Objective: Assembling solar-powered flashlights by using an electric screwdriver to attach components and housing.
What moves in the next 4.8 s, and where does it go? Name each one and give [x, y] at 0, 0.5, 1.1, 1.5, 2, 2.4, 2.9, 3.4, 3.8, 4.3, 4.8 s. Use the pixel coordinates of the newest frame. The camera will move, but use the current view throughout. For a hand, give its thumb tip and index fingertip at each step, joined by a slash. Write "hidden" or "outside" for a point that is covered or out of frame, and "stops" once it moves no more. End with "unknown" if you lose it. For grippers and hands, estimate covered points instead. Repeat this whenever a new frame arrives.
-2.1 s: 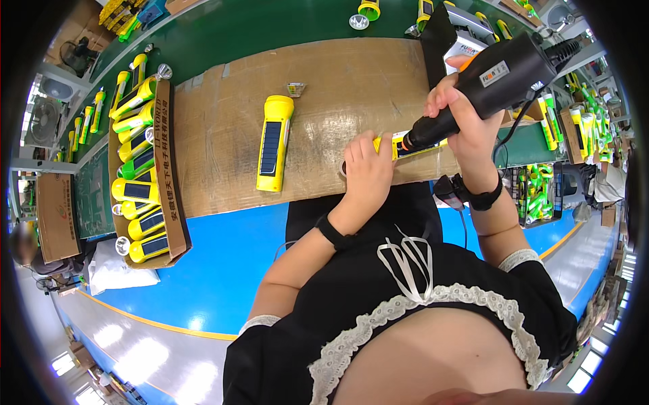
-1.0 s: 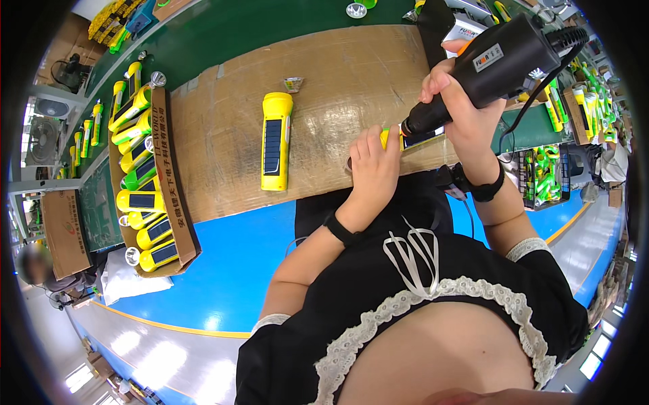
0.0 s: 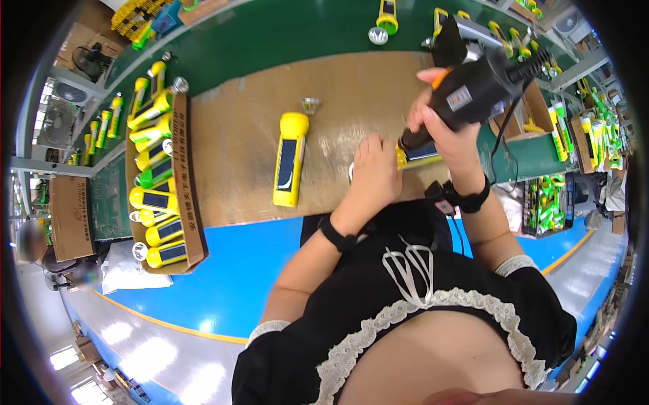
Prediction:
black electric screwdriver: [467, 97] [542, 169] [559, 138] [550, 90] [552, 157] [524, 162] [503, 150] [571, 151] [542, 79] [533, 141] [513, 131]
yellow solar flashlight: [406, 155] [353, 76] [362, 19] stops
yellow solar flashlight: [289, 159] [289, 159] [302, 148] [365, 171] [399, 158] [395, 156] [393, 158] [397, 158] [391, 165] stops
left hand: [397, 166]/[393, 145] [364, 98]/[334, 87] [307, 169]/[293, 144] [348, 190]/[340, 161] [387, 177]/[374, 154] [390, 175]/[380, 150] [391, 177]/[383, 151] [388, 175]/[382, 152] [421, 167]/[419, 146] [423, 172]/[420, 150] [425, 175]/[422, 151]
right hand: [421, 107]/[423, 75] [517, 167]/[528, 131] [539, 115]/[552, 103] [525, 72]/[539, 64] [526, 145]/[538, 115] [500, 151]/[513, 123] [461, 144]/[476, 121] [568, 141]/[575, 108] [526, 67]/[532, 54] [513, 131]/[520, 99] [487, 119]/[495, 94]

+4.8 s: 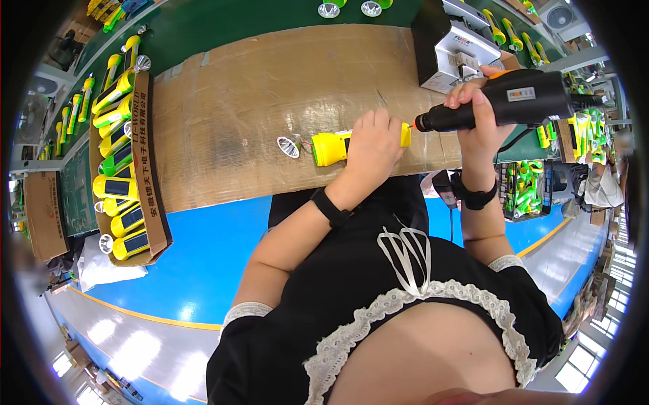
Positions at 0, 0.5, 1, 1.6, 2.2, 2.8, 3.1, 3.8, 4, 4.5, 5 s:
black electric screwdriver: [502, 105] [472, 76] [549, 74] [539, 100] [466, 127] [455, 124] [437, 146] [543, 164] [560, 98] [531, 51] [533, 100]
yellow solar flashlight: [361, 142] [357, 138] [380, 134] [379, 138] [337, 149] [334, 143] [326, 142] [338, 138] [371, 125] [414, 128] [396, 128]
left hand: [400, 150]/[398, 124] [401, 144]/[394, 121] [399, 144]/[395, 119] [347, 157]/[337, 129] [358, 153]/[348, 127] [358, 154]/[349, 126] [357, 154]/[351, 127] [354, 159]/[345, 129] [350, 162]/[348, 131] [340, 164]/[342, 131] [326, 158]/[338, 127]
right hand: [473, 91]/[483, 66] [437, 79]/[441, 57] [536, 53]/[541, 47] [524, 86]/[528, 64] [429, 122]/[442, 79] [412, 123]/[423, 80] [396, 143]/[410, 97] [555, 180]/[565, 100] [548, 76]/[557, 56] [508, 39]/[519, 32] [506, 91]/[512, 60]

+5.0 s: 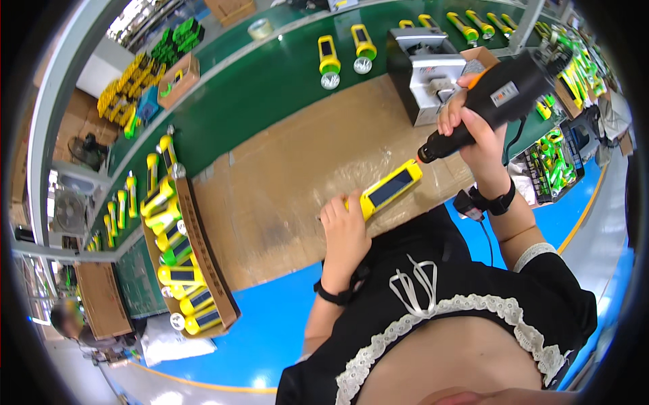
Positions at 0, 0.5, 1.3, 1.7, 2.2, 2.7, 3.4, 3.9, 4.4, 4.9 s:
black electric screwdriver: [490, 104] [431, 140] [410, 140] [387, 129] [380, 139] [458, 99] hidden hidden [442, 106] [396, 92]
yellow solar flashlight: [383, 191] [378, 200] [372, 200] [367, 196] [368, 201] [294, 141] [302, 74] stops
yellow solar flashlight: [152, 172] [152, 172] [152, 172] [152, 172] [152, 172] [152, 172] [152, 172] [159, 162] [210, 107] [271, 196]
yellow solar flashlight: [168, 153] [168, 153] [168, 153] [168, 153] [168, 153] [168, 153] [168, 153] [168, 143] [239, 98] [296, 175]
left hand: [355, 220]/[356, 192] [376, 215]/[362, 191] [374, 212]/[359, 193] [372, 205]/[354, 187] [374, 212]/[357, 189] [302, 169]/[282, 164] [172, 163]/[157, 172] [180, 156]/[169, 157] [248, 110]/[230, 112] [314, 190]/[276, 187]
right hand: [463, 112]/[459, 78] [387, 163]/[390, 122] [367, 169]/[367, 133] [350, 164]/[345, 136] [354, 175]/[344, 148] [424, 104]/[435, 70] [421, 89]/[424, 61] [382, 91]/[400, 61] [410, 110]/[420, 84] [371, 106]/[383, 83]

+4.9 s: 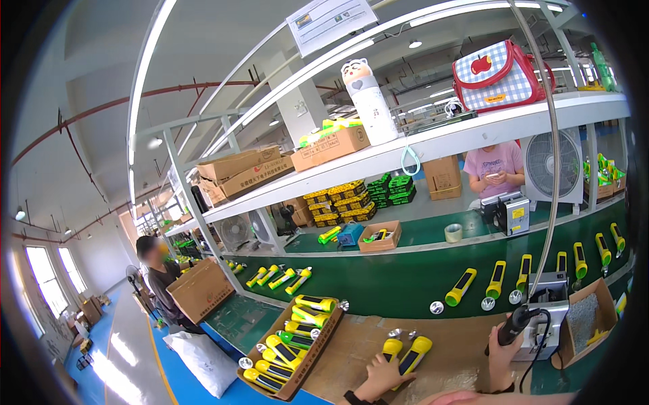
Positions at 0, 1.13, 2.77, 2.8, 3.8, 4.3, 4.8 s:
black electric screwdriver: [513, 327] [576, 290] [521, 380] [520, 381] [514, 392] [511, 387] [509, 383]
yellow solar flashlight: [387, 359] [442, 380] [436, 389] stops
yellow solar flashlight: [413, 358] [445, 357] stops
left hand: [416, 375]/[394, 358] [454, 393]/[449, 370] outside/[457, 384] outside/[457, 384] unknown
right hand: [491, 334]/[508, 317] [558, 294]/[571, 283] [496, 377]/[517, 356] [497, 378]/[518, 356] [505, 395]/[529, 361] [498, 390]/[521, 359] [495, 386]/[515, 359]

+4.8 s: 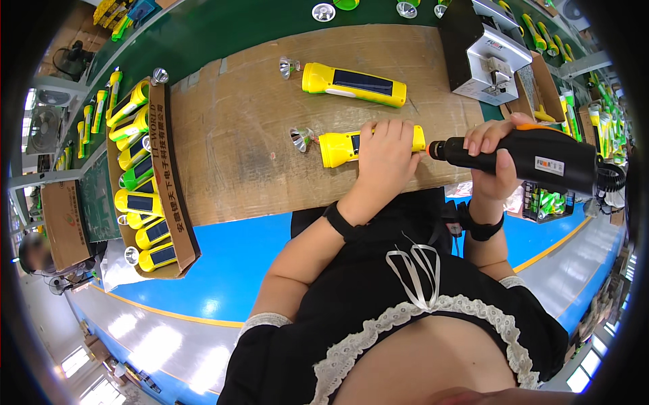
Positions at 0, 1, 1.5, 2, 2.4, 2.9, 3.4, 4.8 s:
black electric screwdriver: [522, 157] [507, 139] [588, 107] [562, 66] [550, 128] [530, 117] [494, 97] [559, 58]
left hand: [420, 156]/[412, 127] [418, 156]/[413, 127] [413, 156]/[411, 128] [412, 155]/[417, 111] [413, 155]/[419, 107] [415, 157]/[421, 112] [419, 154]/[414, 104] [369, 164]/[359, 138]
right hand: [502, 156]/[513, 111] [465, 131]/[480, 106] [573, 81]/[586, 73] [544, 48]/[550, 37] [526, 120]/[531, 81] [500, 114]/[508, 75] [450, 103]/[458, 76] [542, 43]/[543, 25]

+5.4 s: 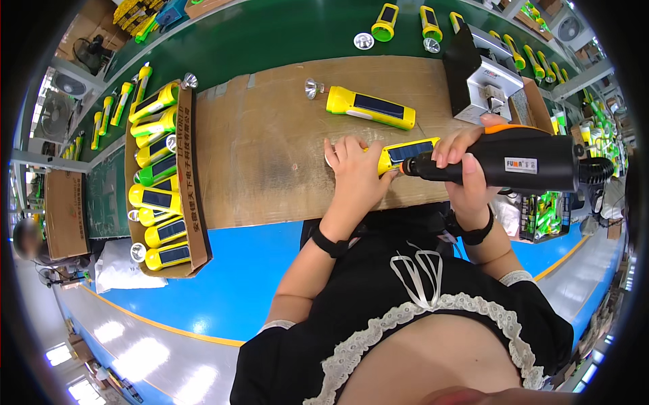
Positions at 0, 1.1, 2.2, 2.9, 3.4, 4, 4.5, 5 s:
black electric screwdriver: [499, 163] [475, 146] [553, 133] [491, 143] [482, 137] [459, 114] [425, 90] [570, 204]
left hand: [391, 173]/[381, 146] [390, 172]/[380, 147] [385, 182]/[379, 156] [388, 178]/[384, 152] [388, 177]/[383, 151] [390, 177]/[379, 149] [384, 175]/[372, 143] [375, 189]/[369, 159]
right hand: [465, 160]/[479, 114] [421, 152]/[436, 111] [541, 126]/[546, 93] [448, 138]/[466, 93] [441, 131]/[456, 95] [410, 124]/[424, 95] [387, 119]/[386, 87] [554, 233]/[572, 170]

